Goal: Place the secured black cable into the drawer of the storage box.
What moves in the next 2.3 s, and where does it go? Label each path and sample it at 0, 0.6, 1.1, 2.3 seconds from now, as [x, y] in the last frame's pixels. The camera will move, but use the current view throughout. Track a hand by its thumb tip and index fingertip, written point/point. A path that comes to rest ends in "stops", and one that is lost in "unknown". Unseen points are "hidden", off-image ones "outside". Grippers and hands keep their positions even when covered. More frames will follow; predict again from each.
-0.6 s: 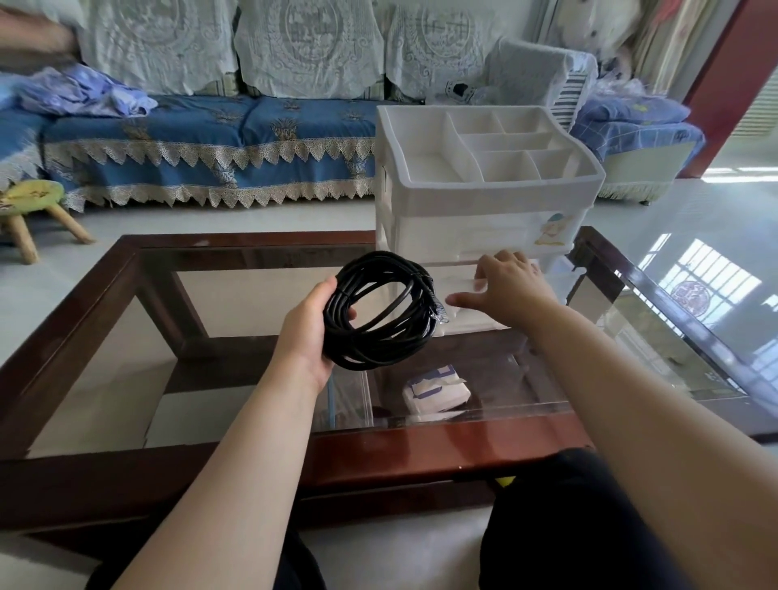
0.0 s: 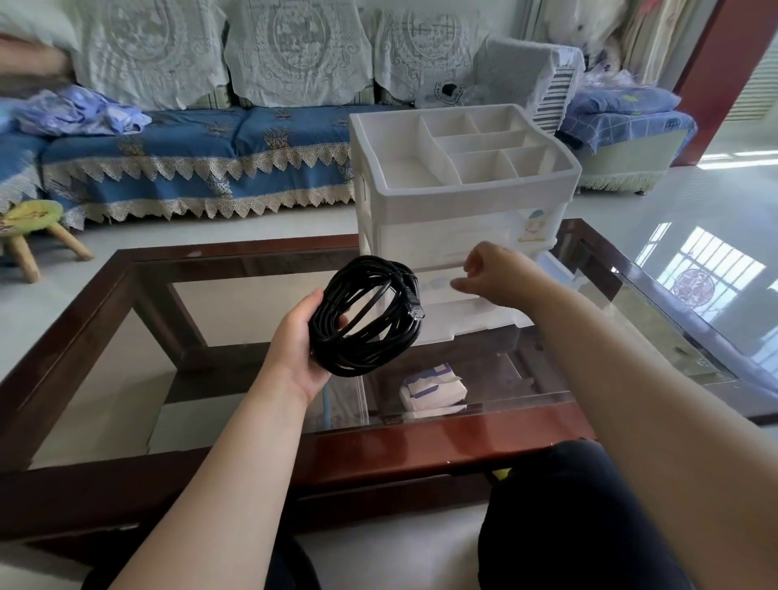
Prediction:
coiled black cable: [366, 315] [401, 303] [458, 295] [449, 284]
translucent white plastic drawer: [462, 296] [474, 320] [474, 320] [474, 309]
left hand: [325, 289]/[345, 295] [380, 262]/[396, 280] [430, 255]/[412, 277] [449, 237]/[420, 185]
right hand: [449, 280]/[469, 271] [497, 248]/[498, 247] [477, 297]/[467, 256] [464, 295]/[473, 272]

